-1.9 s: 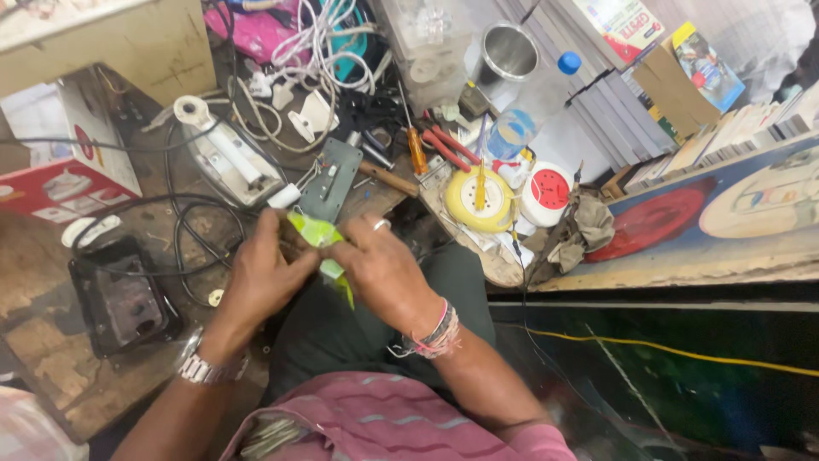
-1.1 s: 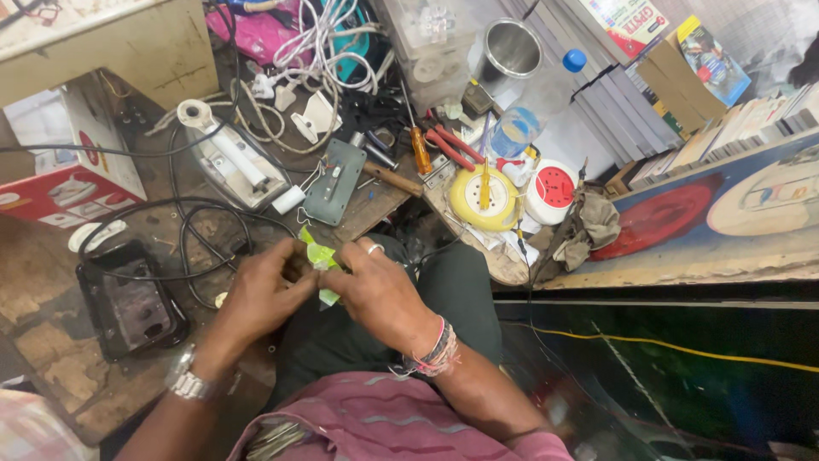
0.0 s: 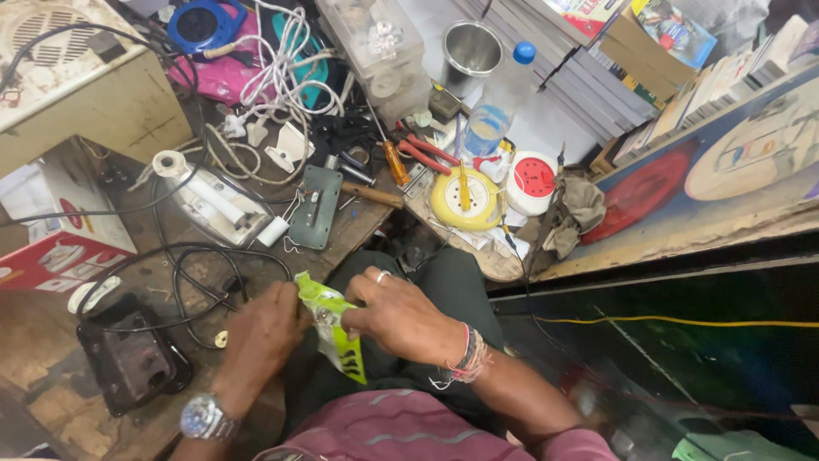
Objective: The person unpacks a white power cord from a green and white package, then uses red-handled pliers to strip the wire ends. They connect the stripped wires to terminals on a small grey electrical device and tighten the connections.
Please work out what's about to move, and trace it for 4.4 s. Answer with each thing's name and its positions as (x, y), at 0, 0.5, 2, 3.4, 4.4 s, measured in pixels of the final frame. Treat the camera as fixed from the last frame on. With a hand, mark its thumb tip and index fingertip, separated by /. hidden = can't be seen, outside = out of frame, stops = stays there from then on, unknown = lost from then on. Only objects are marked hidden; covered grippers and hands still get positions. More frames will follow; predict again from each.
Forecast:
green and white plastic package: (333, 327) (327, 305) (323, 269) (467, 326) hidden
white power cord: (330, 336) (319, 303) (292, 266) (31, 208) (136, 169)
left hand: (305, 312)/(289, 302) (291, 272)/(303, 279) (268, 243)/(261, 230) (35, 251)/(44, 230) (162, 231)/(119, 206)
right hand: (359, 330)/(349, 327) (366, 260)/(362, 256) (393, 300)/(393, 296) (493, 333)/(494, 334) (476, 343)/(483, 339)

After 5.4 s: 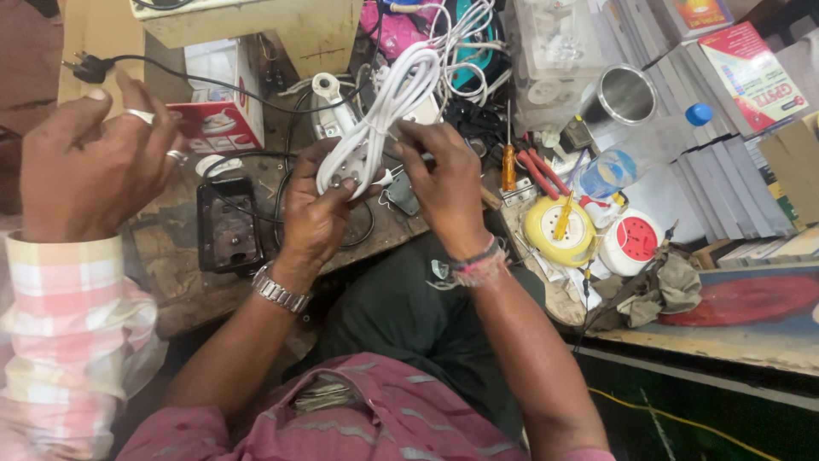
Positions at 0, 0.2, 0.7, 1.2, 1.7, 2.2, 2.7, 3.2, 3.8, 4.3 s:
white power cord: (380, 122) (378, 122) (401, 146) (407, 171) (426, 163) (432, 139) (446, 112) (442, 133) (431, 144) (423, 127)
left hand: (352, 180)/(338, 142) (354, 182)/(340, 144) (376, 181)/(372, 146) (375, 134)/(394, 133) (424, 175)/(424, 144) (426, 167)/(427, 125) (425, 157)/(436, 109) (423, 166)/(437, 127) (410, 176)/(417, 133) (405, 162)/(403, 112)
right hand: (398, 144)/(402, 123) (387, 141)/(395, 131) (411, 165)/(409, 143) (424, 187)/(428, 179) (447, 158)/(445, 158) (449, 158)/(448, 145) (451, 150)/(449, 151) (425, 162)/(421, 172) (411, 180)/(412, 173) (416, 163)/(415, 160)

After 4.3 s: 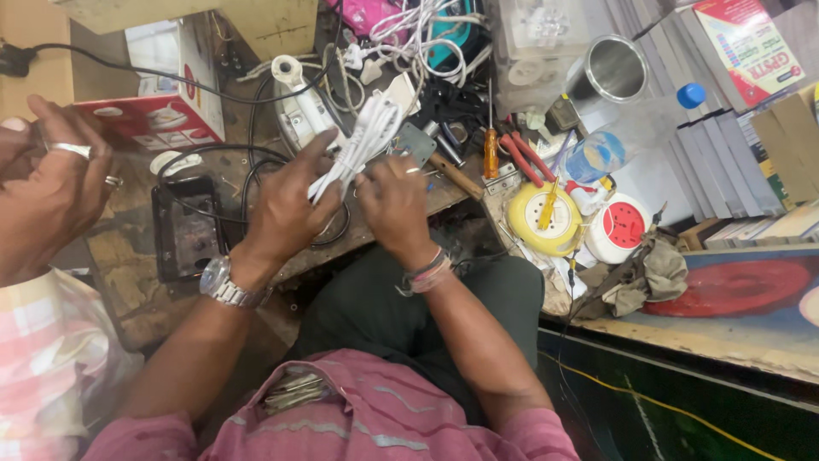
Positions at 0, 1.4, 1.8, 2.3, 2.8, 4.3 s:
white power cord: (362, 141) (325, 159) (368, 176) (313, 142) (347, 208) (392, 316)
left hand: (340, 184)/(332, 130) (307, 185)/(311, 155) (348, 200)/(352, 168) (301, 153)/(288, 117) (228, 136)/(199, 96) (276, 288)/(259, 249)
right hand: (359, 179)/(359, 175) (435, 173)/(452, 147) (408, 164)/(418, 134) (370, 269)/(355, 228) (515, 353)/(491, 342) (439, 230)/(417, 239)

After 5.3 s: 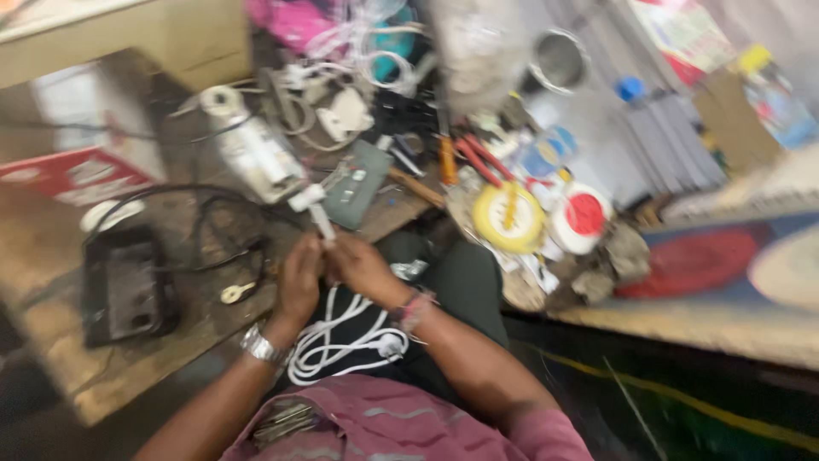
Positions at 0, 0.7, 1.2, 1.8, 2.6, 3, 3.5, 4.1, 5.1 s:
pink utility knife: hidden hidden hidden (498, 116) (393, 228) (392, 225) (394, 239) (404, 216) (457, 152)
left hand: (317, 245)/(322, 235) (297, 237)/(300, 246) (308, 225)/(309, 226) (320, 227)/(316, 219) (331, 237)/(331, 229) (347, 232)/(345, 222) (336, 222)/(332, 221) (344, 216)/(345, 207) (310, 173)/(311, 170)
right hand: (326, 241)/(321, 242) (459, 121)/(465, 125) (463, 115)/(467, 120) (511, 128)/(518, 125) (391, 220)/(383, 221) (390, 226)/(383, 216) (390, 239)/(381, 228) (392, 223)/(388, 213) (454, 150)/(444, 141)

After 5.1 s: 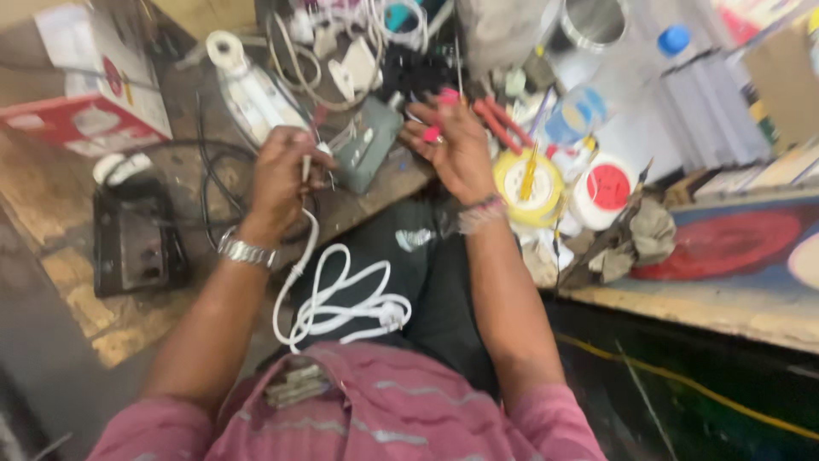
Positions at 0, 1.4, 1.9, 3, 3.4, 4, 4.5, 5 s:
red-handled pliers: (498, 122) (498, 122) (481, 114) (389, 145) (384, 136) (369, 142) (370, 147) (410, 132)
left hand: (295, 137)/(297, 133) (79, 117)/(73, 100) (273, 140)/(276, 131) (315, 104)/(314, 105) (330, 108)/(330, 106) (338, 110)/(336, 104) (338, 114)/(341, 118) (312, 93)/(319, 88)
right hand: (451, 116)/(441, 106) (442, 124)/(456, 100) (490, 126)/(491, 110) (368, 185)/(357, 172) (381, 189)/(371, 164) (369, 187)/(360, 159) (365, 187)/(365, 173) (411, 148)/(385, 142)

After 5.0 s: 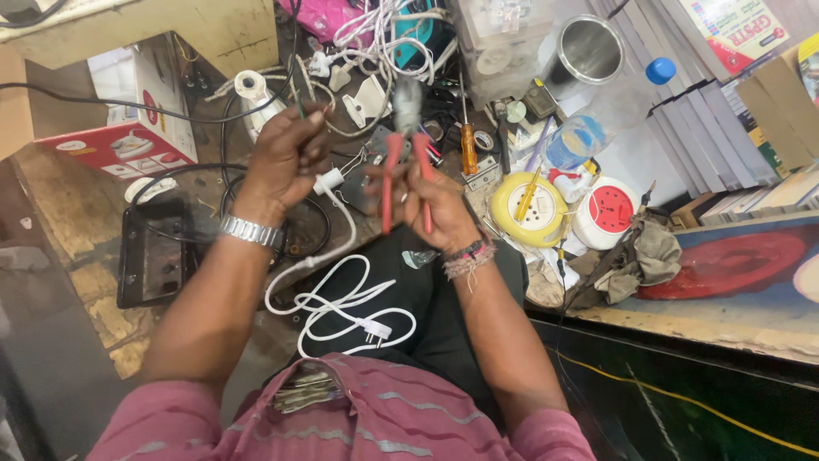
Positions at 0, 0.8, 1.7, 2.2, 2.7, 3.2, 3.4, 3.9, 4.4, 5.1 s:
red-handled pliers: (407, 154) (390, 150) (383, 159) (382, 162) (387, 162) (379, 165) (376, 165) (377, 176) (472, 142) (478, 135)
left hand: (315, 119)/(322, 115) (325, 121)/(312, 115) (330, 138)/(335, 128) (328, 142)/(334, 129) (342, 134)/(343, 130) (343, 141)/(343, 136) (346, 145)/(344, 142) (352, 143)/(352, 151) (297, 120)/(304, 116) (308, 139)/(324, 130)
right hand: (410, 171)/(386, 165) (380, 193)/(378, 171) (381, 199)/(386, 190) (378, 200)/(380, 189) (386, 199)/(391, 180) (379, 205)/(380, 178) (377, 205)/(377, 177) (380, 203)/(376, 203) (454, 161)/(466, 155) (467, 151)/(494, 131)

